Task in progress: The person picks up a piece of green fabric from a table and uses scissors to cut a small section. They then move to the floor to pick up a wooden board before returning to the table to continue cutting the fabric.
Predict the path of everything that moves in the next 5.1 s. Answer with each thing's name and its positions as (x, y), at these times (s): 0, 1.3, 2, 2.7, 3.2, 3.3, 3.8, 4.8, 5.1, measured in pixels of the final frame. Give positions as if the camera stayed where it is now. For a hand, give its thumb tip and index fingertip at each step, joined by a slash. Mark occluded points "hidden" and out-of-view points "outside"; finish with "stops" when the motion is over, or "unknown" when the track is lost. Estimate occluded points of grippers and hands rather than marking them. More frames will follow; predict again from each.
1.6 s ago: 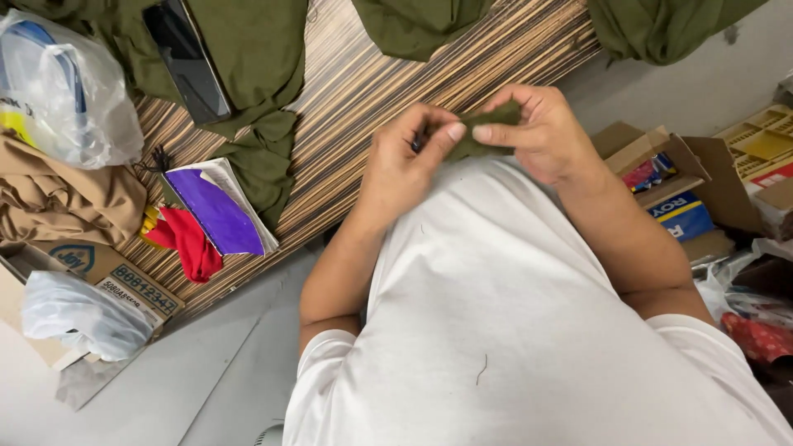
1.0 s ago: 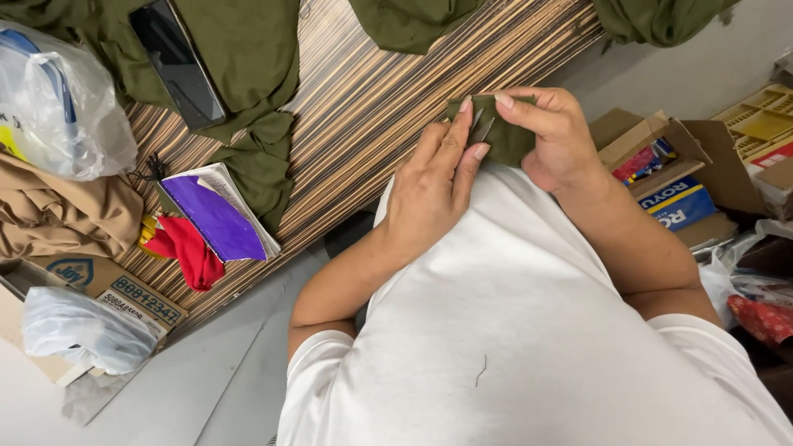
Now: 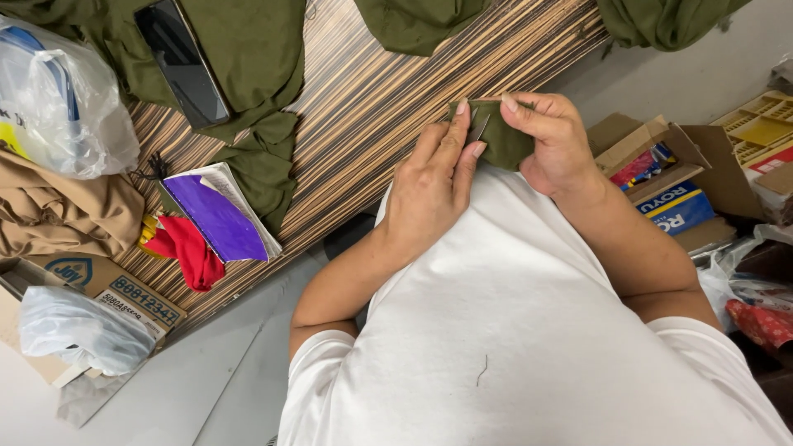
blue-handled thread snips: (473, 133) (464, 134) (462, 128) (466, 130) (468, 130) (467, 129) (466, 126) (449, 134) (445, 138)
left hand: (480, 147)/(469, 104) (472, 149)/(460, 106) (471, 140)/(457, 98) (473, 144)/(459, 102) (475, 144)/(461, 103) (474, 143)/(460, 102) (475, 138)/(461, 98) (466, 135)/(449, 92) (468, 138)/(447, 93)
right hand: (499, 98)/(480, 106) (498, 99)/(478, 105) (496, 103)/(481, 109) (498, 102)/(479, 104) (500, 100)/(481, 103) (500, 101)/(482, 103) (496, 98)/(480, 106) (478, 114)/(475, 108) (470, 119)/(470, 105)

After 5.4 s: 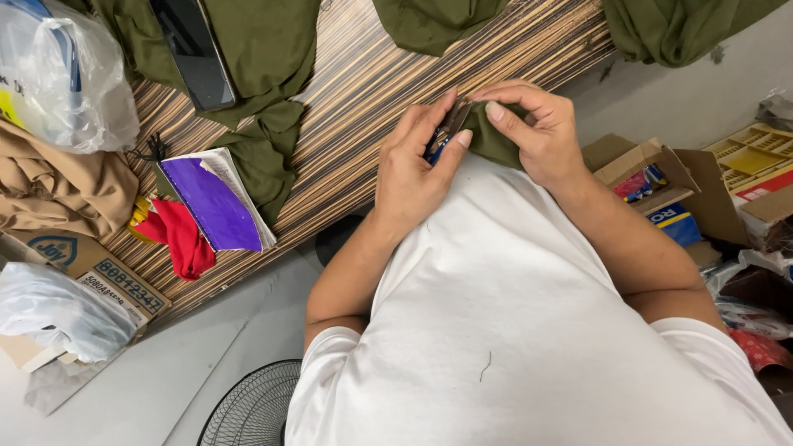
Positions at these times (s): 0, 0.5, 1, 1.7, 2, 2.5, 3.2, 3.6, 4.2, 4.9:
small olive green fabric piece: (494, 136) (490, 134) (484, 168) (461, 191) (455, 180) (448, 176) stops
blue-handled thread snips: (446, 133) (417, 129) (422, 148) (418, 174) (381, 183) (419, 183) (417, 185) (418, 183) stops
left hand: (464, 135)/(451, 91) (448, 119)/(448, 128) (465, 147)/(464, 128) (445, 172)/(424, 162) (403, 179)/(397, 137) (433, 188)/(418, 148) (430, 191)/(418, 150) (431, 191)/(419, 149) (430, 187)/(418, 147) (428, 185)/(418, 145)
right hand: (488, 106)/(481, 102) (493, 110)/(486, 110) (477, 145)/(475, 147) (462, 156)/(456, 158) (458, 152)/(452, 155) (457, 147)/(443, 143) (455, 148)/(441, 144) (456, 147)/(445, 143) (456, 146)/(445, 142) (453, 142)/(437, 145)

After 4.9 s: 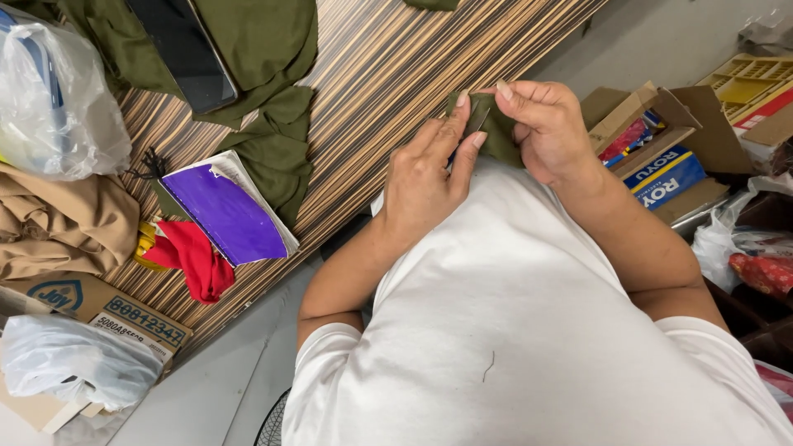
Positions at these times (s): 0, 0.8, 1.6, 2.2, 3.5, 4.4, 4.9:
small olive green fabric piece: (496, 129) (494, 127) (496, 123) (499, 120) (528, 99) (522, 54) (522, 35)
blue-handled thread snips: (467, 133) (464, 126) (462, 135) (464, 131) (439, 105) (461, 65) (506, 74)
left hand: (479, 139)/(464, 95) (478, 131)/(461, 87) (486, 133)/(471, 90) (486, 130)/(474, 87) (482, 96)/(456, 66) (502, 52)/(478, 28) (537, 49)/outside
right hand: (498, 89)/(476, 97) (491, 92)/(493, 117) (481, 103)/(478, 111) (482, 97)/(482, 113) (518, 89)/(499, 93) (545, 43)/(532, 36) outside

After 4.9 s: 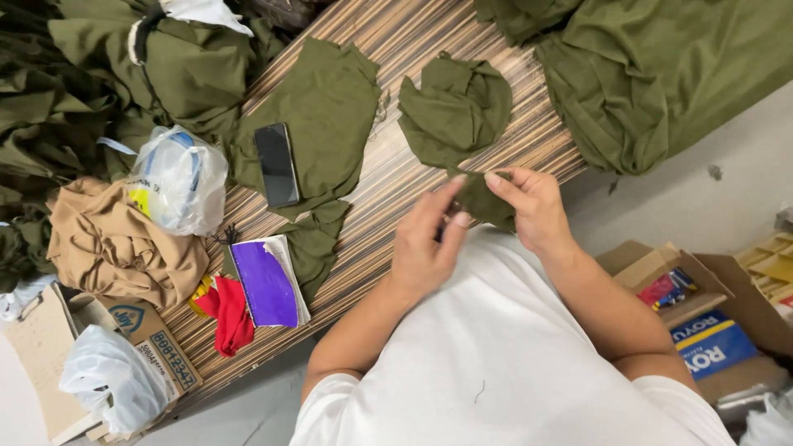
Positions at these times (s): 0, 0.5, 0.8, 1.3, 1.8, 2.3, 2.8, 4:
small olive green fabric piece: (483, 201) (490, 206) (491, 206) (492, 209) (492, 213) stops
blue-handled thread snips: (444, 224) (478, 212) (481, 208) (480, 209) (479, 213) stops
left hand: (464, 214)/(460, 177) (485, 221)/(478, 186) (487, 219)/(479, 187) (484, 221)/(476, 189) stops
right hand: (488, 177)/(484, 179) (504, 185)/(492, 187) (508, 182)/(491, 183) (510, 185)/(490, 185) (512, 188)/(492, 190) (512, 191)/(492, 193) (511, 189)/(492, 192) (496, 207)/(488, 202)

